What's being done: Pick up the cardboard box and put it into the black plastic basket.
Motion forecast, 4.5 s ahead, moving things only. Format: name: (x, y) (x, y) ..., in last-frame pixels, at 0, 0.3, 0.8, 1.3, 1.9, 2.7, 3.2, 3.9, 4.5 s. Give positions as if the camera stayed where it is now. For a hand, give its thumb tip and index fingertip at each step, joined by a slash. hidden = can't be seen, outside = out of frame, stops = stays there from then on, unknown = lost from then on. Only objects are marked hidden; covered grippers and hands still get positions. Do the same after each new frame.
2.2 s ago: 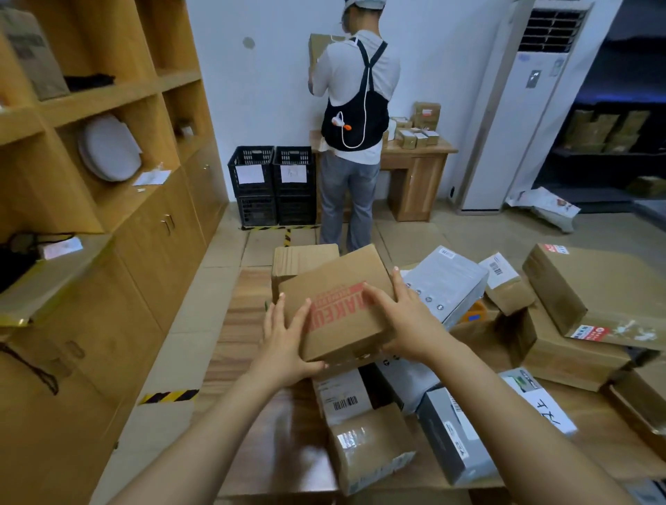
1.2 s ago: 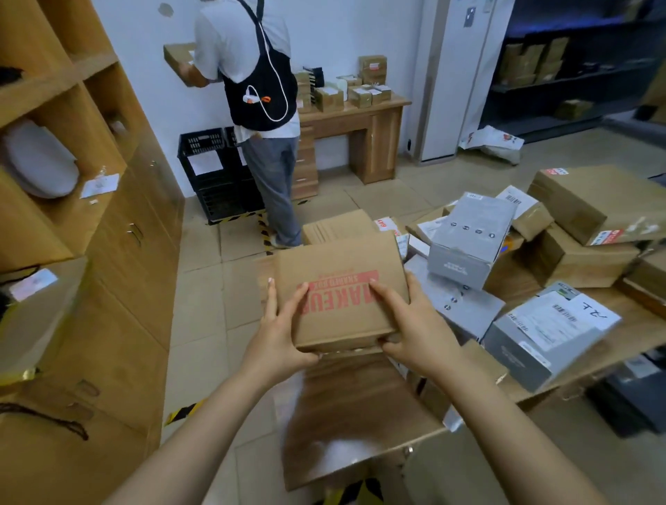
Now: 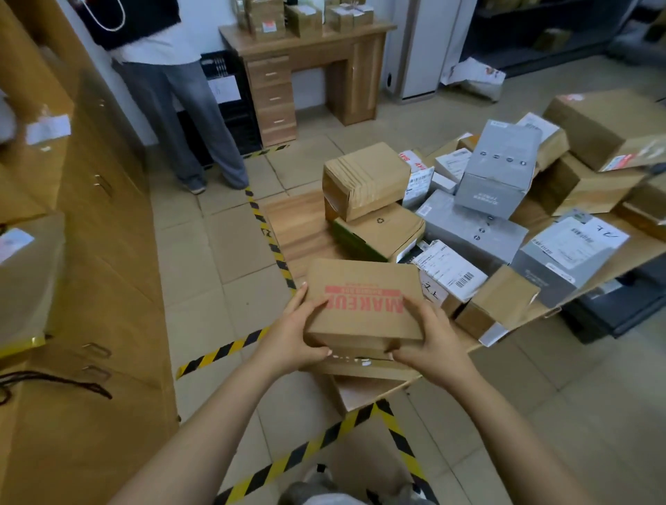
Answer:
brown cardboard box with red lettering: (363, 314) (356, 305) (352, 303) (357, 314) (362, 343) (378, 338) (387, 329) (557, 109) (607, 99)
left hand: (331, 349)/(326, 293) (337, 325)/(321, 253) (320, 344)/(332, 271) (327, 309)/(313, 266) (336, 350)/(318, 277) (370, 345)/(323, 327) (422, 386)/(365, 340) (511, 261)/(554, 168) (544, 236)/(592, 139)
right hand: (389, 354)/(403, 293) (384, 304)/(413, 272) (389, 290)/(420, 263) (375, 341)/(424, 290) (392, 326)/(424, 296) (406, 343)/(403, 293) (442, 365)/(411, 308) (562, 233)/(627, 129) (589, 226)/outside

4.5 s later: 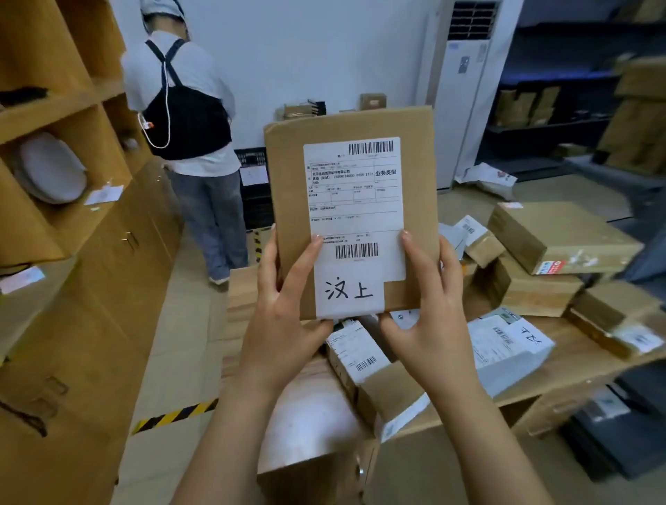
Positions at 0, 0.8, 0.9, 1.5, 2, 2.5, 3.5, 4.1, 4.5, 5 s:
brown cardboard box with red lettering: (354, 213) (354, 252) (370, 288) hidden hidden hidden hidden hidden hidden hidden
left hand: (334, 318)/(322, 241) (320, 328)/(329, 257) (324, 355)/(343, 284) unknown
right hand: (375, 314)/(401, 237) (349, 337)/(389, 272) (354, 372)/(399, 312) unknown

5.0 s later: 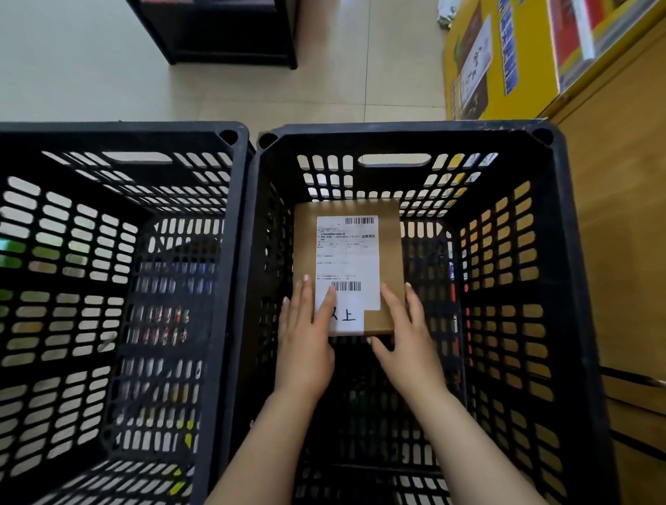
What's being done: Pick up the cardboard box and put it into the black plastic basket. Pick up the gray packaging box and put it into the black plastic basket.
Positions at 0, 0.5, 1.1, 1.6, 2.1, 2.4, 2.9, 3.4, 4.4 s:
left hand: (320, 334)/(330, 278) (301, 439)/(311, 342) unknown
right hand: (371, 337)/(383, 281) (392, 400)/(382, 335) unknown

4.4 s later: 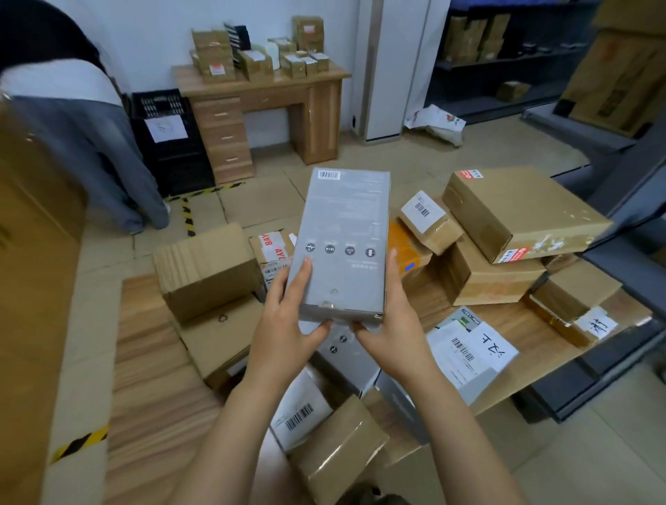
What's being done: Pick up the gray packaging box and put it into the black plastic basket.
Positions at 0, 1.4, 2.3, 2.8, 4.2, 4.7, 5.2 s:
gray packaging box: (344, 246) (339, 351) (302, 356) (319, 360) (319, 354) (309, 354) (335, 347)
left hand: (332, 320)/(308, 258) (380, 438)/(323, 364) (325, 453)/(290, 377) (335, 459)/(282, 381) (348, 455)/(283, 361) (355, 415)/(276, 389) (332, 397)/(299, 357)
right hand: (350, 319)/(394, 247) (379, 427)/(371, 358) (328, 450)/(340, 359) (359, 430)/(343, 375) (365, 374)/(348, 340) (361, 339)/(323, 298) (398, 355)/(371, 308)

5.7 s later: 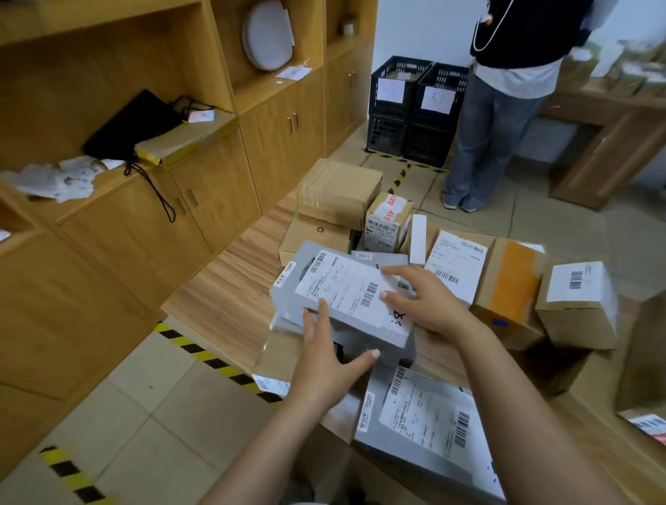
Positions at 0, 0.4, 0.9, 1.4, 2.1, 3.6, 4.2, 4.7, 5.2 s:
gray packaging box: (346, 300) (353, 296) (345, 176) (397, 23) (427, 37) hidden hidden hidden hidden
left hand: (378, 348)/(318, 289) (393, 368)/(337, 288) (359, 287)/(334, 188) (350, 204)/(365, 53) (376, 205)/(396, 49) unknown
right hand: (382, 292)/(381, 266) (387, 333)/(382, 293) (390, 272)/(387, 211) (415, 204)/(437, 90) (435, 213)/(466, 107) unknown

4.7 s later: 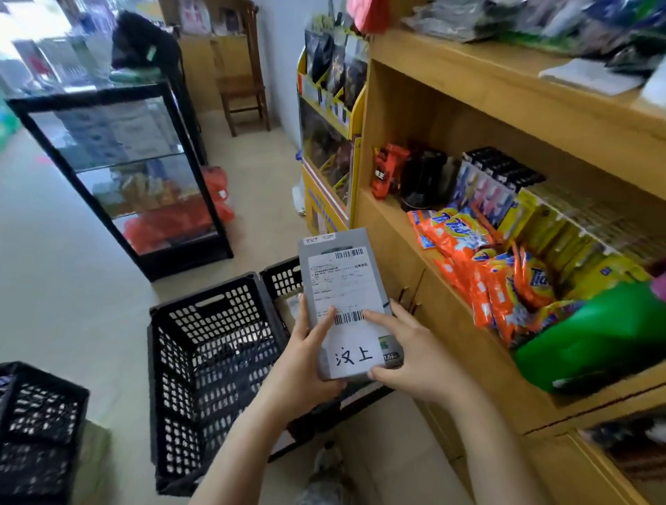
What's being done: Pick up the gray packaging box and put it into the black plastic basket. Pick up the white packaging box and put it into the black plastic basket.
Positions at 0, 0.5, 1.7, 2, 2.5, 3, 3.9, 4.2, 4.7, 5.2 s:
gray packaging box: (349, 304) (340, 275) (330, 346) (328, 354) (326, 365) (324, 361) (331, 357) (331, 357) (331, 357) hidden
left hand: (346, 380)/(332, 300) (350, 329)/(330, 284) (335, 371)/(324, 348) (333, 374)/(317, 355) (340, 390)/(322, 369) (336, 378)/(324, 363) (347, 250)/(342, 227) (364, 253)/(369, 229) outside unknown
right hand: (370, 370)/(361, 307) (360, 322)/(350, 284) (350, 366)/(339, 346) (346, 370)/(337, 350) (347, 379)/(336, 361) (347, 368)/(338, 358) (368, 249)/(354, 228) (386, 262)/(380, 233) outside unknown

